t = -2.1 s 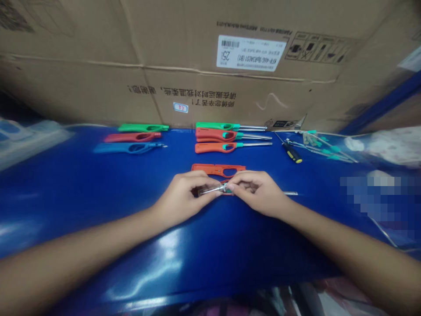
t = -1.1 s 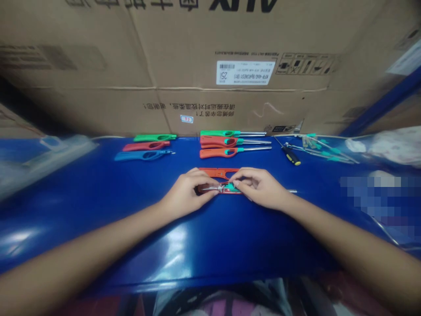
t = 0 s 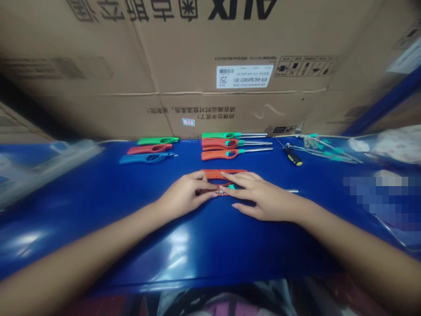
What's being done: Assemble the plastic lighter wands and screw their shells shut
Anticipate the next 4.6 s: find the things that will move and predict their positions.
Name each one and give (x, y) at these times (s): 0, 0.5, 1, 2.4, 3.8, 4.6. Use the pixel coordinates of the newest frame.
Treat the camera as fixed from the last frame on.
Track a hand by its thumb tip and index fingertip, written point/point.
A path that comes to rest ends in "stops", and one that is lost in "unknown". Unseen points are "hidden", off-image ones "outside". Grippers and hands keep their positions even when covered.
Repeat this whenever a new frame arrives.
orange lighter shell cover: (220, 174) (220, 174) (220, 174) (220, 174) (220, 174) (230, 168)
left hand: (217, 194)/(222, 188) (217, 194)/(220, 188) (218, 196)/(227, 190) (214, 195)/(233, 192) (214, 194)/(230, 193) (219, 193)/(226, 187)
right hand: (235, 207)/(220, 192) (238, 192)/(226, 184) (240, 190)/(238, 189) (244, 188)/(242, 190) (246, 187)/(245, 189) (247, 177)/(247, 178)

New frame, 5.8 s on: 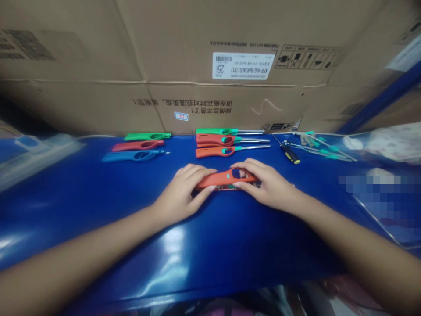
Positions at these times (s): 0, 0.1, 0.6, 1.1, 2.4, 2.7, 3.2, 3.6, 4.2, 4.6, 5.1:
orange lighter body with green trigger and metal wand: (225, 187) (225, 188) (224, 187) (224, 187) (224, 186) (224, 185) (221, 184) (219, 194) (219, 189) (220, 181) (218, 178)
orange lighter shell cover: (222, 178) (222, 179) (222, 183) (221, 183) (223, 184) (223, 183) (218, 182) (217, 191) (217, 187) (218, 179) (216, 177)
left hand: (214, 189)/(216, 175) (215, 191)/(217, 178) (214, 192)/(217, 179) (214, 192)/(217, 180) (215, 194)/(218, 186) (215, 193)/(218, 185) (216, 190)/(216, 178) (218, 202)/(224, 189) (217, 196)/(219, 185) (214, 186)/(214, 177) (214, 186)/(214, 177)
right hand: (236, 184)/(231, 171) (234, 185)/(230, 173) (230, 189)/(227, 178) (231, 191)/(227, 177) (238, 186)/(241, 183) (240, 185)/(242, 185) (232, 193)/(224, 178) (232, 200)/(223, 188) (230, 192)/(226, 186) (238, 183)/(237, 181) (236, 185)/(232, 174)

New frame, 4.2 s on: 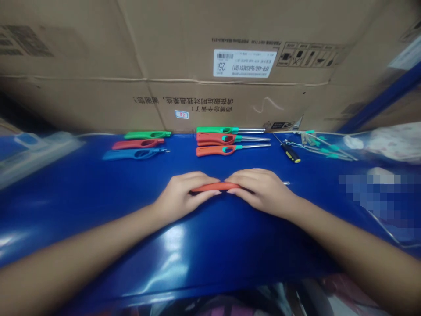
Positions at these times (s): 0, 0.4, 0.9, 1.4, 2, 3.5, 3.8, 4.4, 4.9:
orange lighter body with green trigger and metal wand: (220, 188) (220, 179) (219, 177) (214, 171) (216, 177) (214, 182) (214, 186) (214, 183) (214, 176)
orange lighter shell cover: (218, 185) (218, 177) (217, 176) (212, 169) (214, 176) (212, 180) (212, 184) (212, 182) (212, 175)
left hand: (218, 195)/(220, 183) (214, 185)/(215, 176) (214, 184)/(215, 175) (211, 176)/(209, 169) (214, 183)/(213, 175) (213, 187)/(211, 180) (214, 194)/(214, 185) (213, 191)/(212, 182) (210, 173)/(207, 166)
right hand: (231, 191)/(226, 185) (238, 181)/(237, 180) (236, 183)/(232, 173) (256, 165)/(257, 158) (242, 178)/(240, 179) (244, 182)/(239, 181) (244, 186)/(239, 187) (244, 184)/(240, 180) (243, 174)/(241, 171)

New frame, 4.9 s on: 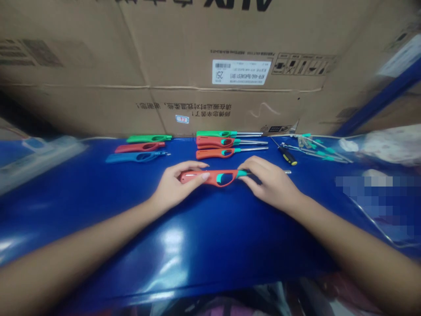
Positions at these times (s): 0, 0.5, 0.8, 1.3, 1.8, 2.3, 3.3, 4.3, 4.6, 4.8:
orange lighter body with green trigger and metal wand: (214, 178) (214, 183) (216, 183) (218, 179) (220, 178) (224, 185) (226, 186) (236, 193) (235, 195) (228, 198)
orange lighter shell cover: (212, 177) (212, 182) (214, 182) (216, 178) (218, 177) (222, 183) (224, 184) (233, 192) (233, 194) (227, 197)
black and yellow screwdriver: (286, 154) (286, 154) (286, 154) (286, 154) (286, 154) (286, 154) (286, 154) (292, 131) (237, 140) (188, 152)
left hand: (210, 176)/(207, 168) (213, 188)/(209, 181) (215, 188)/(211, 182) (211, 182)/(211, 178) (208, 177)/(210, 175) (215, 193)/(215, 177) (213, 190)/(223, 184) (219, 201)/(225, 190) (216, 206)/(225, 194) (214, 207)/(227, 195)
right hand: (241, 176)/(239, 173) (240, 185)/(236, 180) (239, 184)/(235, 181) (241, 180)/(243, 179) (240, 180)/(241, 179) (236, 183)/(237, 187) (237, 190)/(235, 185) (291, 132)/(283, 129) (234, 142)/(231, 140) (189, 156)/(185, 150)

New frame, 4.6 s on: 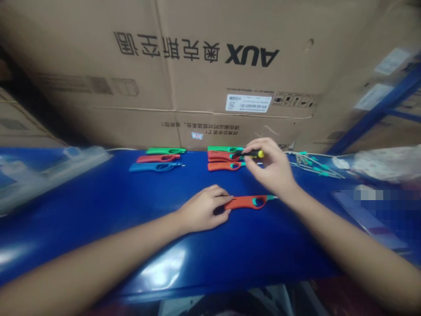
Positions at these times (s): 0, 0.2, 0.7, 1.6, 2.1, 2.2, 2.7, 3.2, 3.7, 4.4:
orange lighter body with green trigger and metal wand: (246, 202) (241, 203) (236, 205) (246, 204) (252, 204) (252, 204) (251, 203) stops
orange lighter shell cover: (245, 201) (240, 203) (235, 205) (244, 203) (250, 204) (251, 203) (250, 202) stops
black and yellow screwdriver: (252, 154) (210, 163) (200, 163) (247, 156) (263, 172) (262, 172) (261, 173) (263, 173) (264, 177) (261, 176)
left hand: (230, 211)/(237, 201) (229, 211)/(239, 202) (228, 212)/(237, 203) (233, 219)/(239, 205) (239, 212)/(239, 197) (238, 210)/(238, 196) (234, 205)/(236, 204) (235, 205)/(235, 204) (236, 213)/(237, 213) (240, 218)/(240, 205)
right hand: (248, 156)/(245, 155) (210, 166)/(207, 161) (200, 166)/(196, 162) (256, 144)/(257, 148) (271, 156)/(268, 162) (270, 158)/(267, 164) (269, 159)/(266, 164) (273, 158)/(269, 162) (259, 182)/(260, 166) (252, 194)/(264, 158)

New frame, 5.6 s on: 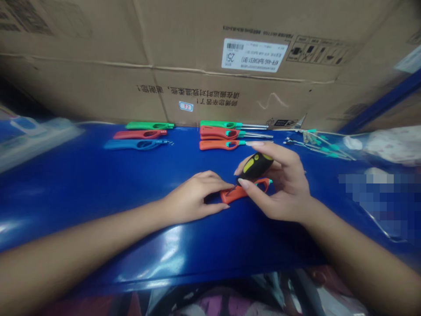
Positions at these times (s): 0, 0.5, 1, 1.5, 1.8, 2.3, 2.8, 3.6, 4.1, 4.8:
black and yellow screwdriver: (254, 168) (254, 165) (253, 166) (247, 163) (238, 169) (259, 168) (253, 164) (248, 172) (248, 176) (244, 171)
right hand: (241, 189)/(252, 147) (240, 183)/(244, 142) (255, 174)/(251, 137) (241, 166)/(234, 148) (242, 165)/(228, 157) (248, 170)/(241, 151) (267, 159)/(237, 138) (258, 174)/(233, 145) (250, 180)/(234, 163) (255, 166)/(230, 149)

